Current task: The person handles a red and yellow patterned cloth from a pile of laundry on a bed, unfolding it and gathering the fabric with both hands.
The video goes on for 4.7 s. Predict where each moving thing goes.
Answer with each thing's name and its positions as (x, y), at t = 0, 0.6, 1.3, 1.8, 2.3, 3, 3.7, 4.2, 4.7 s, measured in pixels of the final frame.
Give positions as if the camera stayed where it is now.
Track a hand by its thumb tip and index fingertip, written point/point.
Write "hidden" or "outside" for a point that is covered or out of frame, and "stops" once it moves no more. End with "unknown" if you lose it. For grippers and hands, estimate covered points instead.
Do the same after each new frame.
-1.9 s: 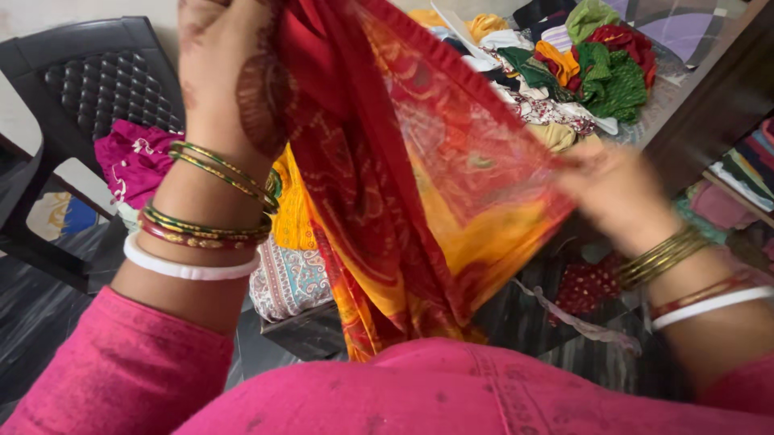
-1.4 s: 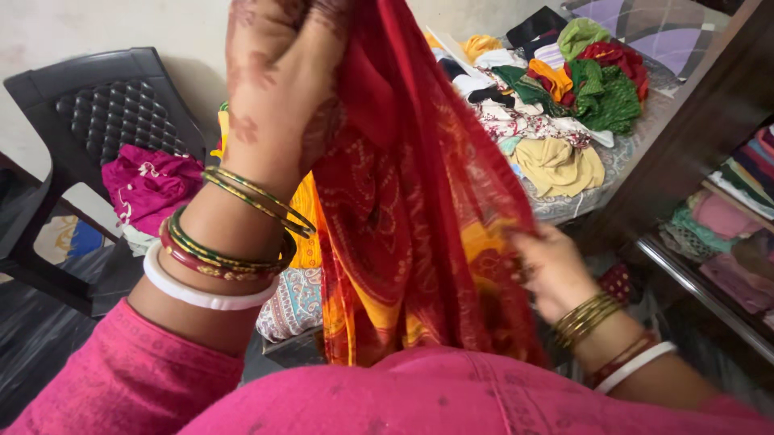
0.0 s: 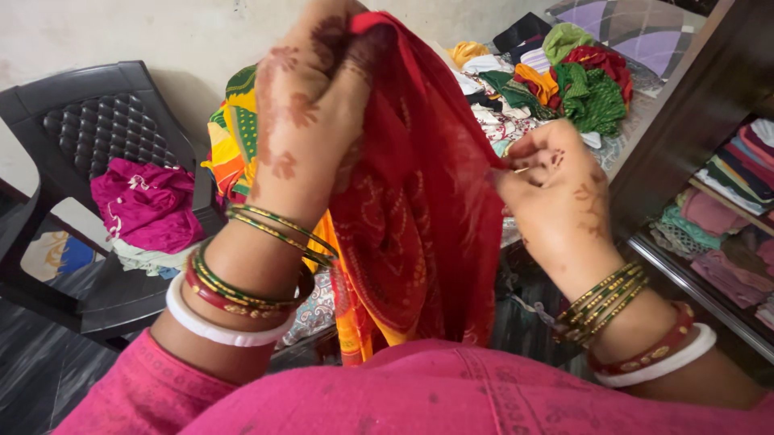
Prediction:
red and yellow patterned cloth: (409, 211) (391, 202) (387, 203) (390, 210) (401, 201) (376, 196) (367, 188) (368, 186) (365, 195)
left hand: (378, 36)/(371, 23) outside (344, 4)/outside (333, 4)/outside outside/(331, 13) outside outside outside outside
right hand: (497, 174)/(511, 155) (454, 228)/(461, 214) (443, 256)/(443, 240) (448, 251)/(458, 250) (469, 227)/(477, 216) (469, 240)/(482, 232) (437, 240)/(445, 226) (425, 239)/(436, 230) (463, 219)/(473, 219)

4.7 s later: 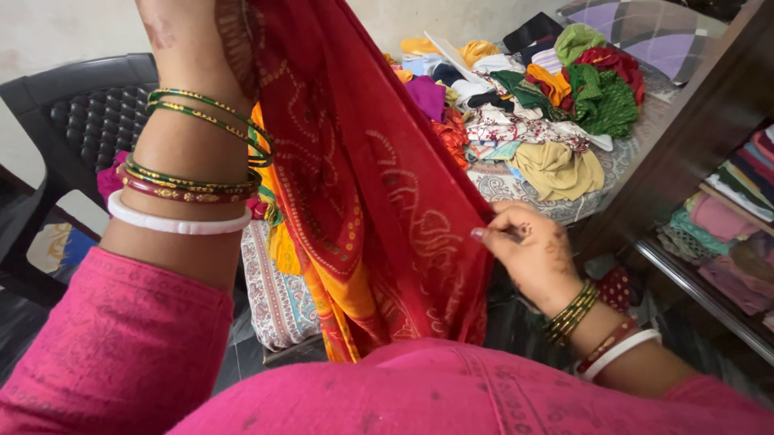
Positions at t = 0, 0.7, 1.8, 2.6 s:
red and yellow patterned cloth: (377, 205) (371, 197) (387, 200) (470, 213)
left hand: outside outside/(270, 1) outside outside
right hand: (479, 233)/(489, 233) (432, 274)/(441, 258) (516, 231)/(522, 230) (717, 208)/(716, 196)

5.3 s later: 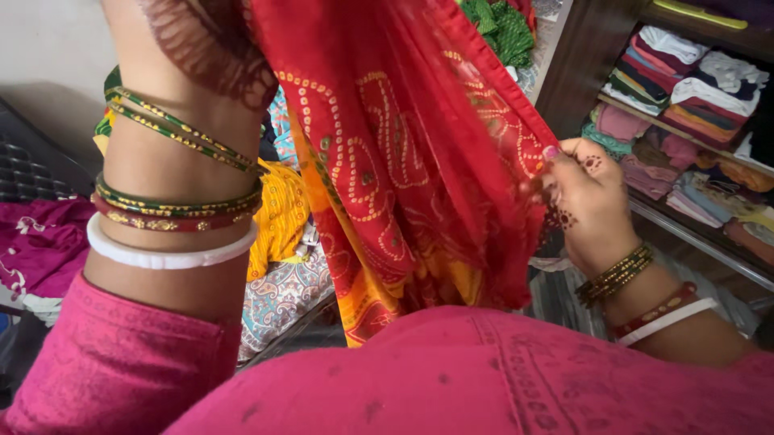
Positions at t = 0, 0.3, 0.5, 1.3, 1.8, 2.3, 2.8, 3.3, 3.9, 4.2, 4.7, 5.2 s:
red and yellow patterned cloth: (405, 181) (411, 179) (416, 176) (391, 174) (362, 185) (346, 191) (341, 196) (289, 210) (253, 154) (240, 146) (265, 170) (264, 181)
right hand: (552, 154)/(542, 157) (520, 180)/(540, 170) (482, 211)/(502, 202) (525, 164)/(530, 156) (505, 210)/(510, 200) (543, 190)/(548, 185) (559, 183)/(561, 182) (509, 179)/(521, 170) (492, 81)/(499, 81) (461, 42)/(463, 38) (446, 71)/(442, 67) (408, 142)/(401, 126)

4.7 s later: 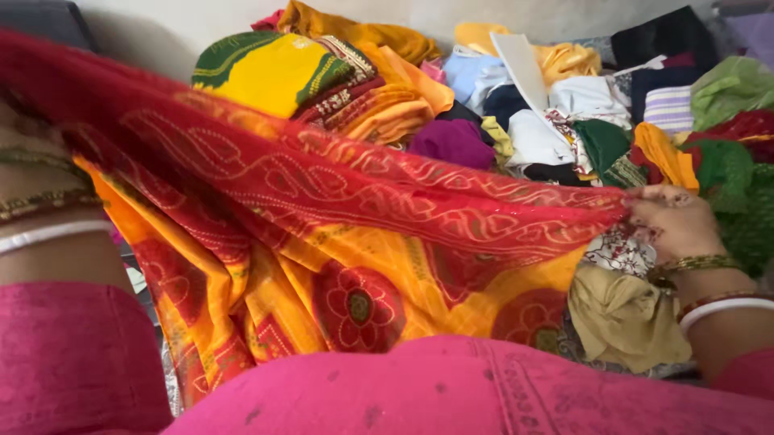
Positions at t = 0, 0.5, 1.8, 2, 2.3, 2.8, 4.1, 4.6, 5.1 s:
red and yellow patterned cloth: (339, 254) (333, 260) (311, 235) (313, 235) (315, 236) (316, 237) (326, 238) (337, 208) (305, 248)
left hand: (7, 91)/(35, 89) (21, 123)/(22, 132) (287, 79)/(278, 66) (285, 67)/(275, 58) (287, 70)/(278, 60) (287, 66)/(285, 42) (309, 50)/(308, 36) outside outside
right hand: (633, 204)/(631, 195) (527, 257)/(530, 229) (329, 157)/(353, 137) (338, 157)/(344, 122) (346, 123)/(342, 97) (369, 134)/(348, 111) (398, 153)/(367, 85) (495, 160)/(520, 132) (529, 216)/(579, 186)

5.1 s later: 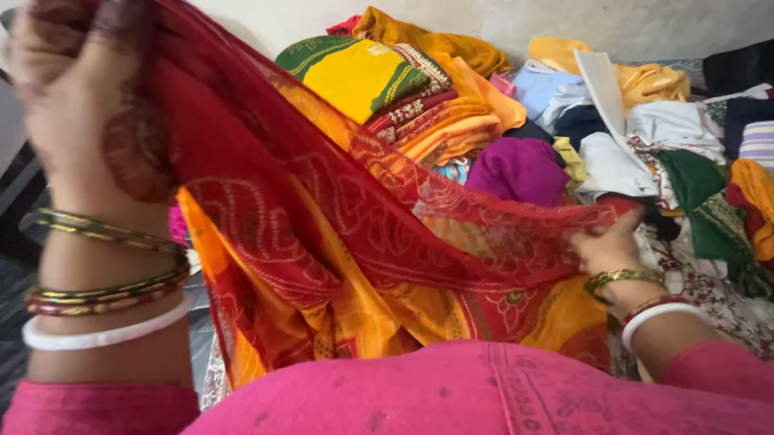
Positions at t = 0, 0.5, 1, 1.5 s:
left hand: (126, 7)/outside (162, 47)/(157, 35) (132, 56)/(130, 62) (61, 42)/(63, 66)
right hand: (577, 239)/(634, 213) (463, 260)/(466, 244) (462, 255)/(462, 238) (532, 197)/(539, 187)

